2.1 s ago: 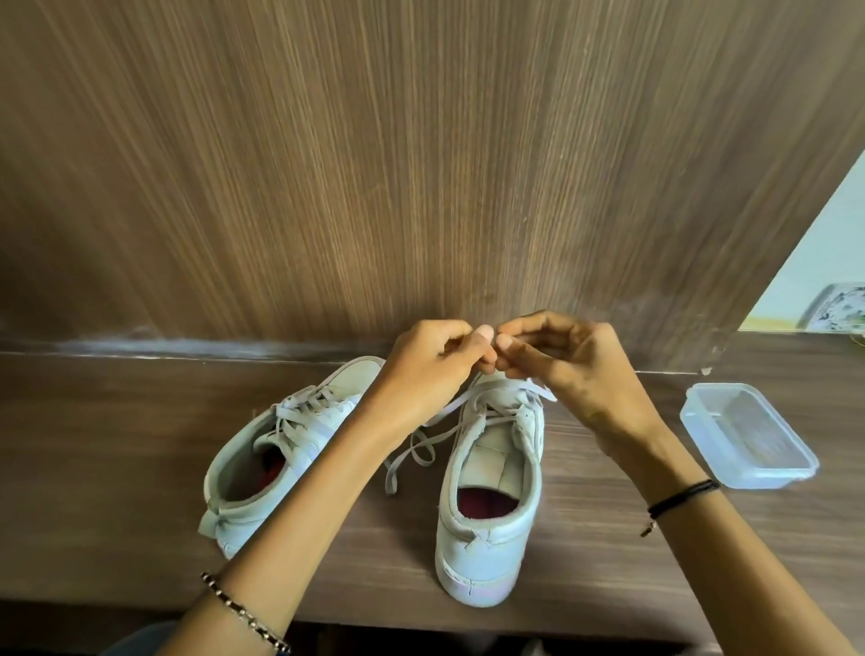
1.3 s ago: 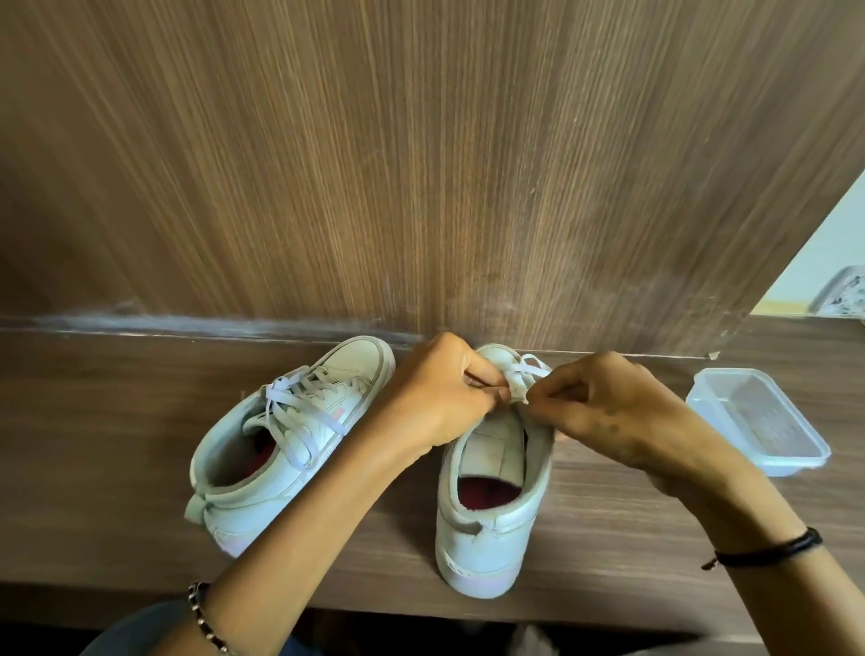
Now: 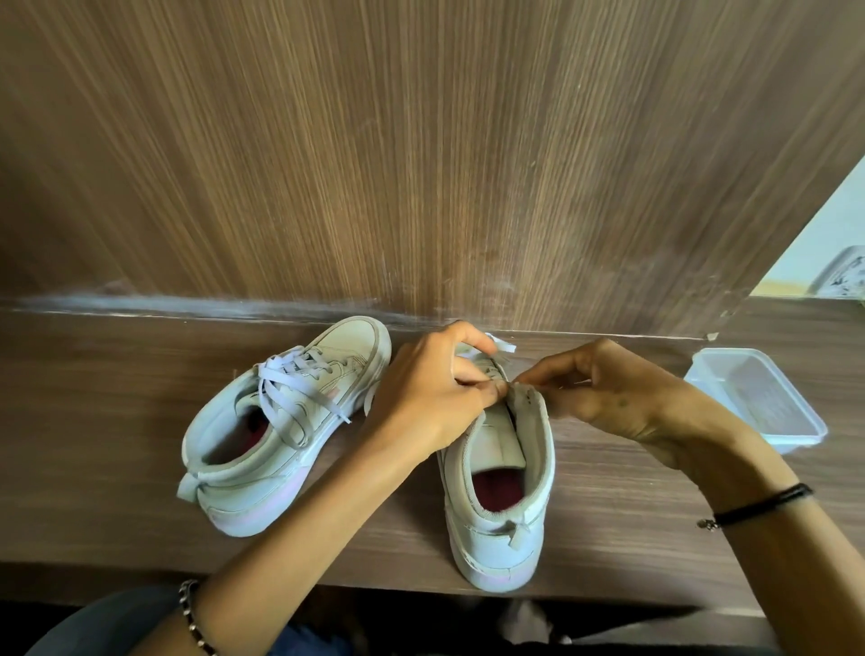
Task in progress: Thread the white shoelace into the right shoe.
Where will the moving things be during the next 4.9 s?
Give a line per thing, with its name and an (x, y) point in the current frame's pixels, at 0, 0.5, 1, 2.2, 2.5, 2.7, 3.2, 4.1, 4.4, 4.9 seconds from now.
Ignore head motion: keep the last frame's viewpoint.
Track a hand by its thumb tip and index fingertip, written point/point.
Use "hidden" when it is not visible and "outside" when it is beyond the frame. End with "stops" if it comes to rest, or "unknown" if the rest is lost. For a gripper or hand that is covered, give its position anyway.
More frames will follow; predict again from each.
white sneaker: (496, 467) (492, 463) (493, 463) (494, 464) (492, 464) (493, 465) (520, 455) (483, 474) stops
white shoelace: (497, 363) (501, 375) (510, 376) (497, 385) (480, 386) (481, 390) (485, 388) (491, 402) (493, 403) (503, 404)
left hand: (506, 383)/(498, 355) (504, 406)/(459, 326) (497, 400)/(464, 361) (485, 373)/(469, 364) (440, 369)/(458, 380) (427, 376)/(461, 381) (465, 374)/(479, 375) (482, 403)/(491, 391) (480, 408)/(489, 398) (487, 406)/(451, 418)
right hand: (517, 398)/(507, 400) (580, 306)/(576, 332) (527, 374)/(542, 419) (588, 310)/(595, 321) (504, 383)/(526, 414) (525, 339)/(537, 385) (566, 316)/(574, 348) (507, 414)/(494, 398) (503, 404)/(492, 401) (494, 384)/(519, 427)

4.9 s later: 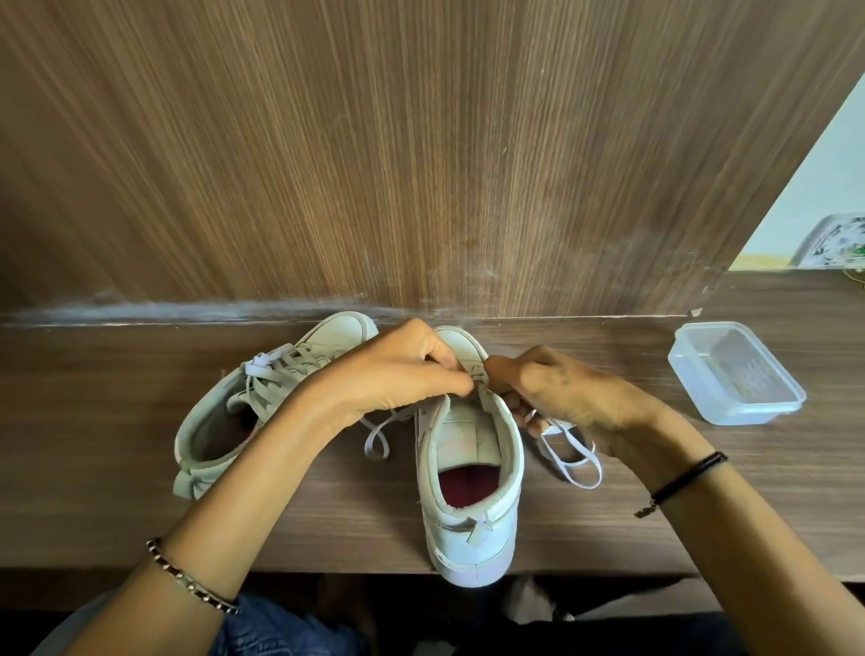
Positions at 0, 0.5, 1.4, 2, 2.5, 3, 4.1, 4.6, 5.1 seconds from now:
white sneaker: (468, 457) (468, 456) (468, 455) (443, 447) (448, 450) stops
white shoelace: (487, 388) (481, 385) (464, 385) (465, 383) (468, 361) (442, 352) (421, 336) (482, 371) (467, 372)
left hand: (471, 391)/(437, 405) (474, 382)/(444, 391) (442, 383)/(424, 410) (434, 347)/(427, 386) (495, 287)/(488, 341) (473, 271)/(445, 311) (381, 294)/(394, 329) (488, 374)/(431, 383) (427, 397)/(429, 397)
right hand: (478, 369)/(503, 409) (483, 382)/(499, 401) (482, 382)/(505, 407) (479, 358)/(499, 401) (506, 270)/(525, 320) (522, 267)/(555, 315) (615, 239)/(621, 282) (535, 277)/(557, 288) (468, 324)/(477, 361)

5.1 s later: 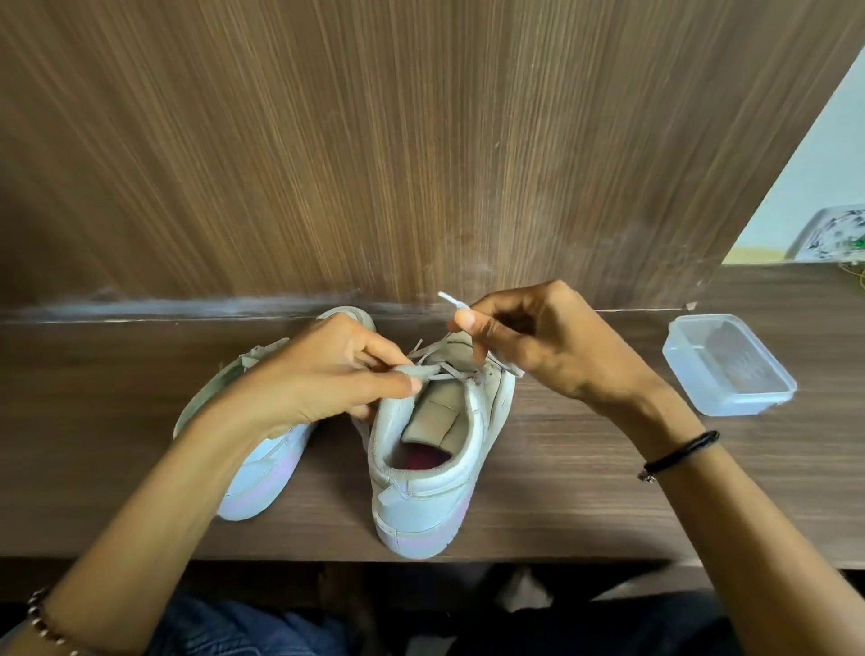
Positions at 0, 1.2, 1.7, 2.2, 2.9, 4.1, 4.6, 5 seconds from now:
white shoelace: (459, 363) (419, 363) (408, 364) (395, 365) (372, 331) (374, 373) (386, 356) (379, 365)
right hand: (460, 314)/(469, 352) (419, 392)/(428, 387) (418, 391)/(438, 362) (434, 397)/(470, 338) (431, 395)/(468, 347) (435, 401)/(455, 350) (441, 399)/(457, 356) (488, 340)/(477, 355)

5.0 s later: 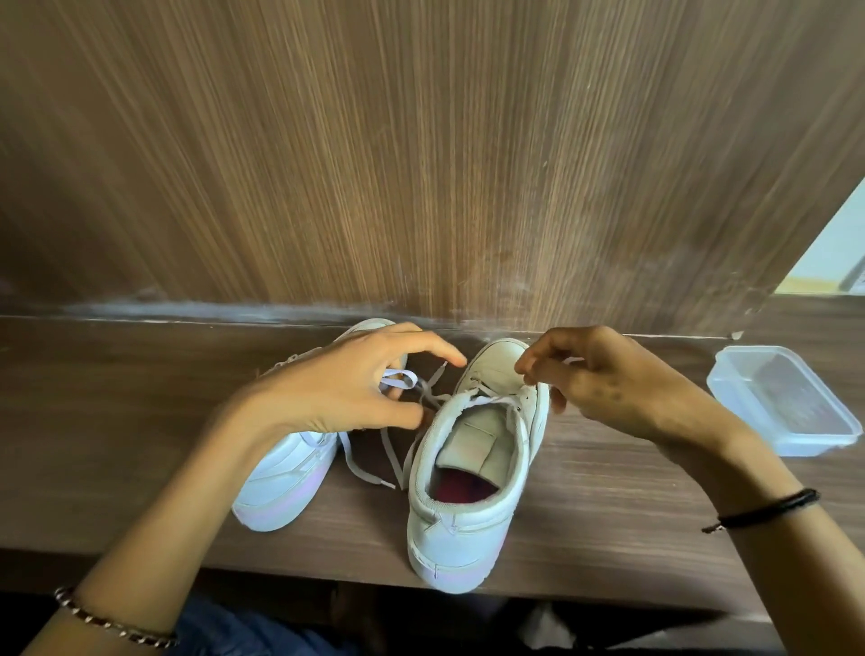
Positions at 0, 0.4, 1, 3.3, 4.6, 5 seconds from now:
white shoelace: (417, 381) (409, 390) (432, 393) (391, 479) (394, 458) (389, 490)
right hand: (528, 361)/(516, 375) (524, 418)/(508, 406) (510, 402)/(507, 402) (503, 396)/(501, 411) (498, 400)/(491, 414) (499, 402)/(498, 417)

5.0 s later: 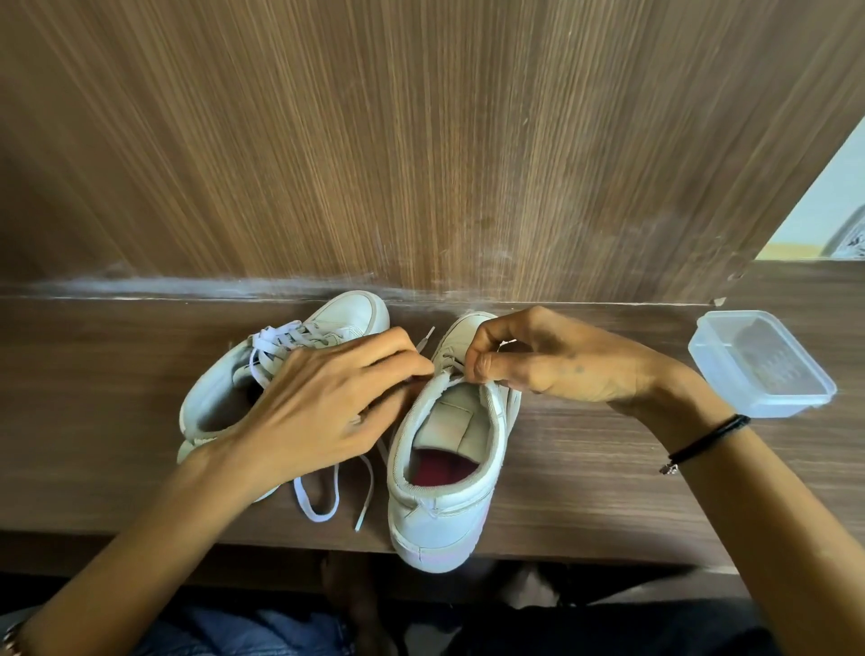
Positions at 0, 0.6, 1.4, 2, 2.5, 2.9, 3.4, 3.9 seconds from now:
white sneaker: (451, 441) (448, 449) (449, 450) (451, 456) (448, 457) (471, 434) stops
white shoelace: (368, 460) (363, 451) (365, 450) (372, 435) (373, 444) (376, 442) (372, 436) (366, 425)
right hand: (479, 370)/(477, 386) (466, 377)/(464, 389) (465, 384)/(465, 390) (465, 398)/(451, 394) (443, 397)/(452, 392) (459, 373)/(458, 369) (459, 383)/(459, 393) (512, 337)/(497, 346)

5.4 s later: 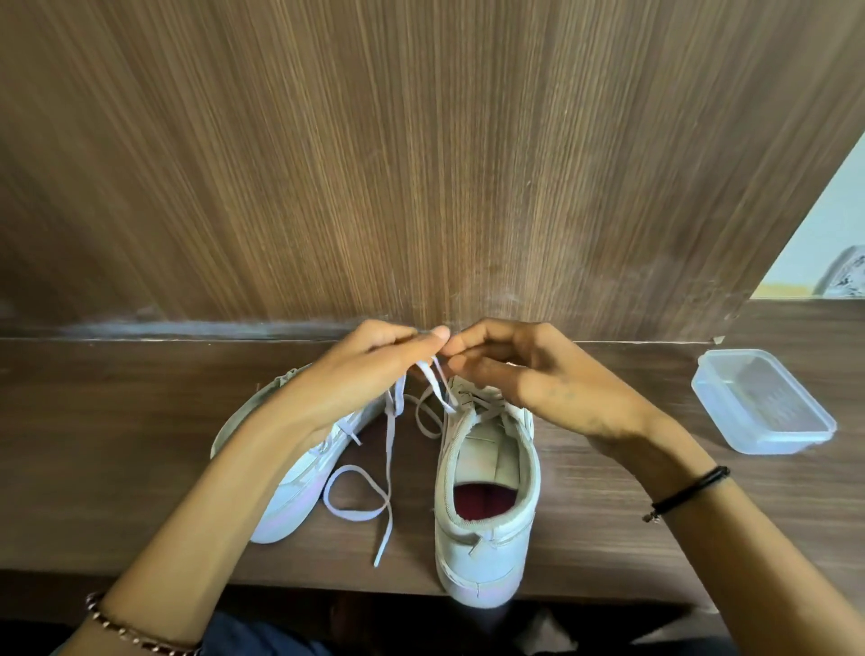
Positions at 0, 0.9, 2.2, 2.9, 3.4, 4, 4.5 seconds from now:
white shoelace: (412, 385) (398, 270) (474, 399) (457, 393) (498, 409) (494, 412) (512, 415)
left hand: (450, 333)/(443, 374) (303, 208)/(297, 240) (482, 321)/(498, 305) (482, 375)/(489, 370) (503, 409)/(510, 409) (515, 403)/(506, 406) (510, 398)/(490, 404)
right hand: (459, 368)/(445, 360) (508, 287)/(516, 315) (495, 367)/(491, 362) (499, 414)/(509, 422) (537, 416)/(539, 401) stops

